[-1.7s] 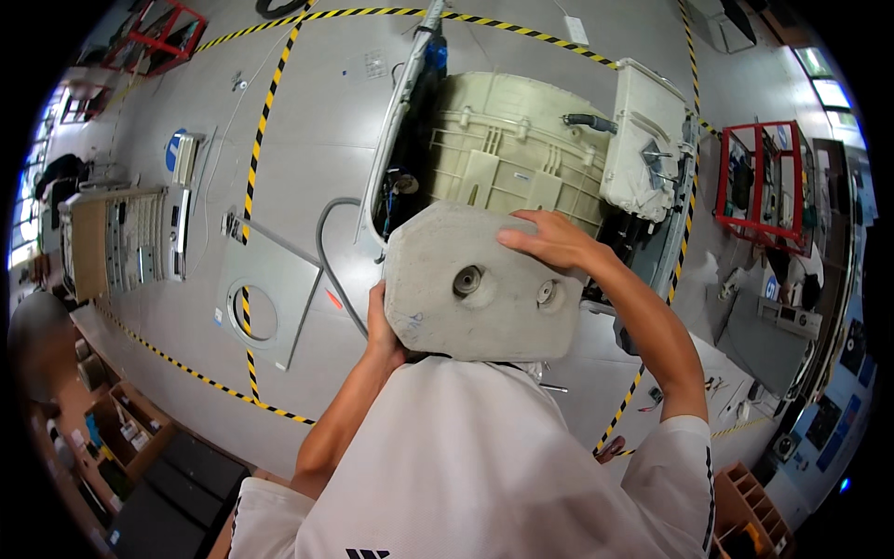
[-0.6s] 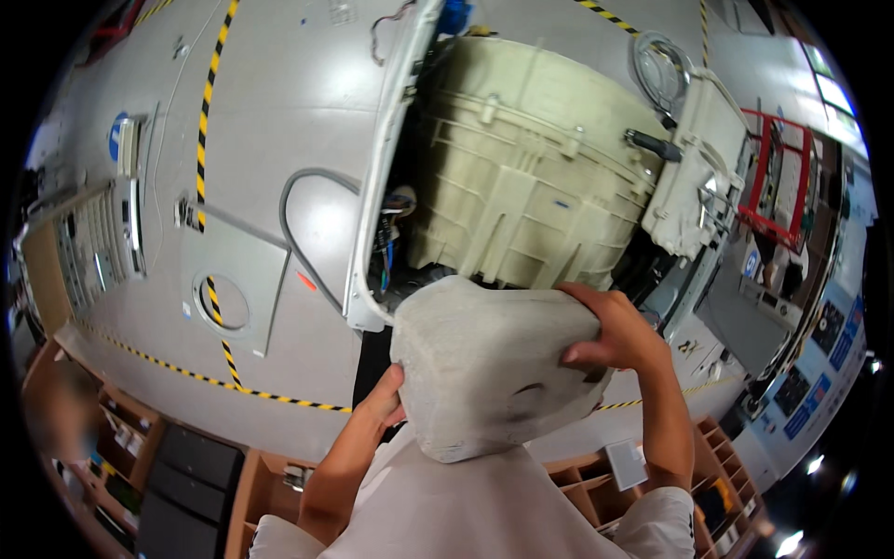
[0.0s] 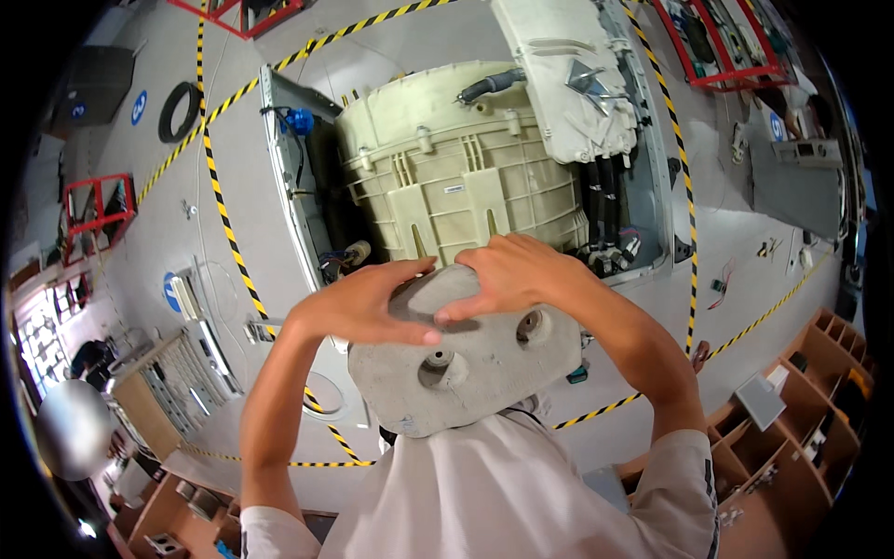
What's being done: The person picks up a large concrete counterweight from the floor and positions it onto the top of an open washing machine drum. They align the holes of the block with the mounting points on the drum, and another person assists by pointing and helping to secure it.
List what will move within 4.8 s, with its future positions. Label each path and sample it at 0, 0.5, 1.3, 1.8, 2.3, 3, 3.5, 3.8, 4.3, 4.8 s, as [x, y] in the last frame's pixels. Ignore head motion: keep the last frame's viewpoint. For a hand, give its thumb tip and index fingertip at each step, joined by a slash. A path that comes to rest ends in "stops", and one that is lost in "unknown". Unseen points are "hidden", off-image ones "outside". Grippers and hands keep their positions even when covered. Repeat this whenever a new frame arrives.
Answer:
concrete counterweight block: [465, 352] [471, 334] [467, 321] [464, 318] [437, 266] [425, 234] [436, 238] [442, 240] stops
left hand: [427, 343]/[422, 265] [446, 322]/[442, 265] [458, 277]/[435, 265] [457, 271]/[432, 269] [412, 205]/[398, 198] [396, 183]/[381, 174] [419, 195]/[401, 181] [426, 198]/[410, 176] [428, 202]/[412, 174] [434, 199]/[415, 177]
right hand: [453, 324]/[479, 272] [604, 265]/[595, 236] [527, 362]/[490, 340] [520, 360]/[487, 341] [495, 313]/[474, 293] [478, 258]/[457, 255] [486, 259]/[469, 261] [489, 262]/[469, 259] [495, 262]/[470, 258] [497, 261]/[473, 255]

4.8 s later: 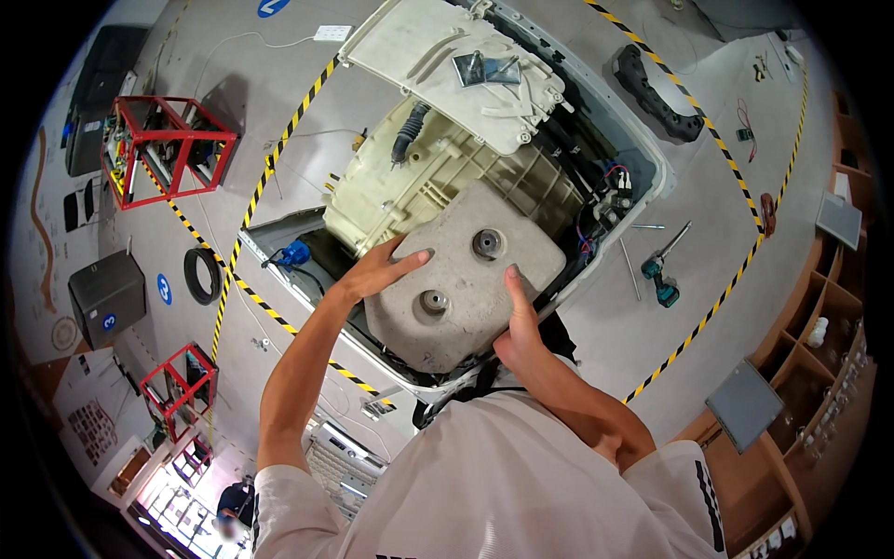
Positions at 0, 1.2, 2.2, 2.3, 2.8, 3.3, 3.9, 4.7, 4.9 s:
left hand: [429, 256]/[410, 238] [422, 293]/[398, 244] [423, 293]/[397, 241] [424, 294]/[397, 241] [430, 290]/[403, 235] [431, 289]/[406, 229] [432, 289]/[406, 230] [483, 257]/[488, 252] [486, 252]/[488, 249]

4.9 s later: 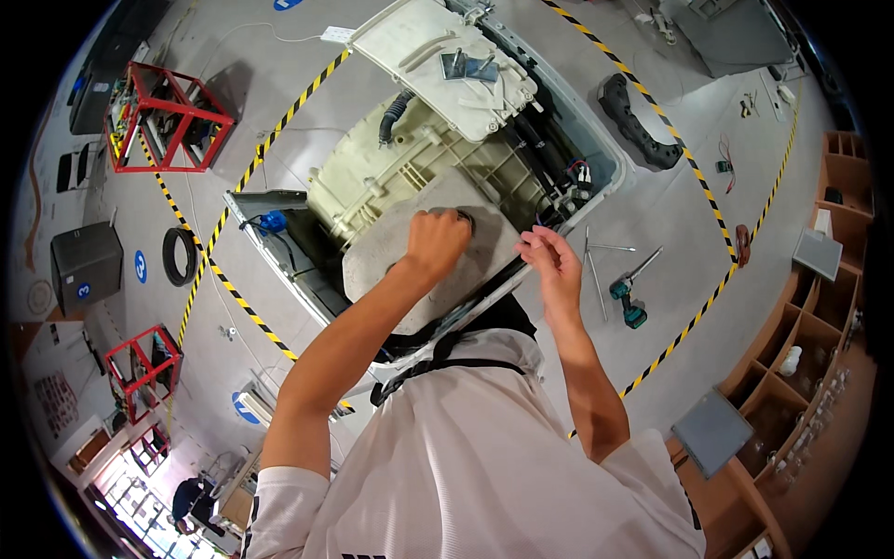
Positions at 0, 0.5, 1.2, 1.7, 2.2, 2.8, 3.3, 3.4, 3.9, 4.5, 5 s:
square metal plate with bolt: [483, 68] [483, 68] [484, 67] [500, 69] [471, 56] [524, 181] [541, 212] [535, 217] [472, 232] [457, 230] [465, 243]
square metal plate with bolt: [454, 64] [454, 64] [454, 64] [454, 64] [454, 65] [505, 186] [522, 211] [517, 215] [461, 232] [448, 235] [455, 245]
round metal washer: hidden hidden hidden hidden hidden hidden [421, 270] [406, 300] hidden hidden hidden
left hand: [451, 235]/[454, 233] [452, 229]/[451, 232] [452, 234]/[453, 231] [455, 234]/[456, 232] [454, 235]/[456, 235] [456, 233]/[452, 228] [419, 275]/[417, 268] [404, 294]/[406, 286] [384, 318]/[392, 322] [379, 311]/[389, 316] [377, 311]/[388, 313]
right hand: [537, 238]/[532, 229] [554, 228]/[550, 218] [481, 67]/[489, 63] [490, 65]/[498, 78] [450, 55]/[468, 64] [518, 170]/[516, 185] [539, 204]/[534, 206] [535, 212]/[531, 210] [481, 228]/[482, 223] [467, 225]/[471, 217] [473, 240]/[475, 231]

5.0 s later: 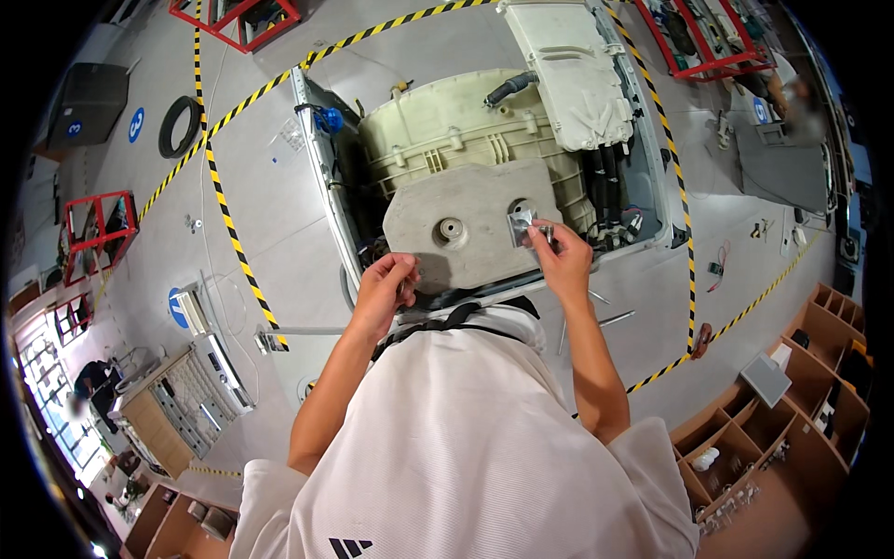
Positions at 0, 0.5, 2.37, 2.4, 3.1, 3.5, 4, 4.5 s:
square metal plate with bolt: [538, 231] [483, 248] [509, 260] [509, 260] [511, 262] [517, 254] [499, 243] [487, 251]
square metal plate with bolt: [521, 228] [466, 248] [444, 255] [444, 255] [443, 253] [442, 251] [454, 250] [432, 251]
left hand: [409, 257]/[417, 264] [399, 263]/[407, 260] [440, 256]/[439, 268] [439, 256]/[437, 268] [439, 255]/[443, 264] [437, 251]/[442, 258] [447, 253]/[453, 258] [427, 259]/[435, 255]
right hand: [532, 231]/[534, 224] [480, 252]/[481, 243] [522, 242]/[506, 239] [523, 241]/[506, 240] [528, 240]/[515, 230] [520, 240]/[506, 239] [497, 233]/[489, 235] [496, 232]/[475, 239]

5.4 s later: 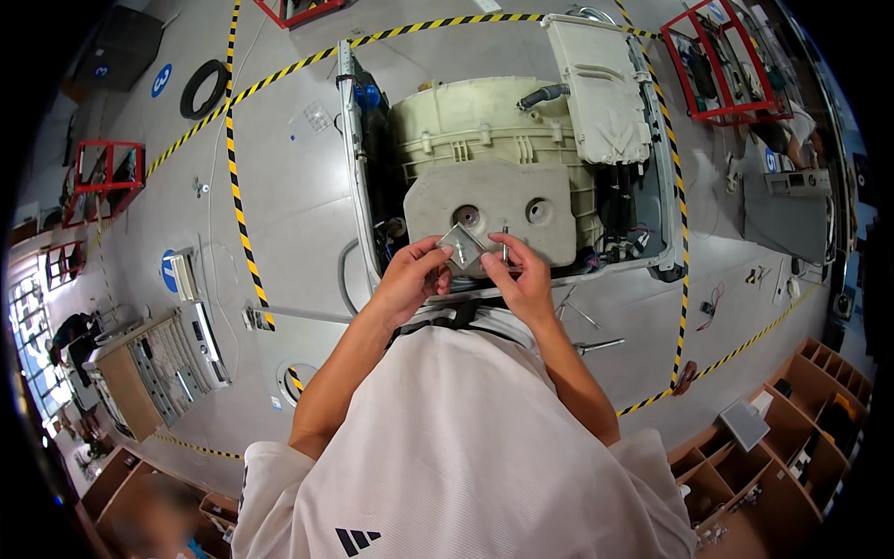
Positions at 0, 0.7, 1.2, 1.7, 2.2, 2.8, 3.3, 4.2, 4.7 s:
square metal plate with bolt: [503, 252] [516, 260] [531, 261] [551, 256] [569, 261] [562, 259] [563, 259] [563, 259] [575, 239]
square metal plate with bolt: [461, 247] [494, 272] [519, 263] [540, 257] [560, 261] [553, 259] [553, 258] [553, 257] [565, 238]
round metal washer: hidden hidden hidden [462, 262] [481, 251] [505, 250] [511, 227] [535, 212] [535, 212]
left hand: [449, 248]/[458, 248] [472, 294]/[498, 283] [475, 258]/[478, 238] [469, 264]/[479, 237] [493, 256]/[503, 248] [506, 248]/[505, 231] [515, 226]/[514, 219] [462, 237]/[466, 227] [473, 260]/[479, 241]
right hand: [484, 263]/[488, 239] [506, 268]/[506, 261] [534, 263]/[530, 254] [557, 259]/[552, 250] [575, 265]/[571, 255] [571, 262]/[566, 255] [571, 263]/[567, 256] [570, 262]/[566, 255] [580, 244]/[577, 236]

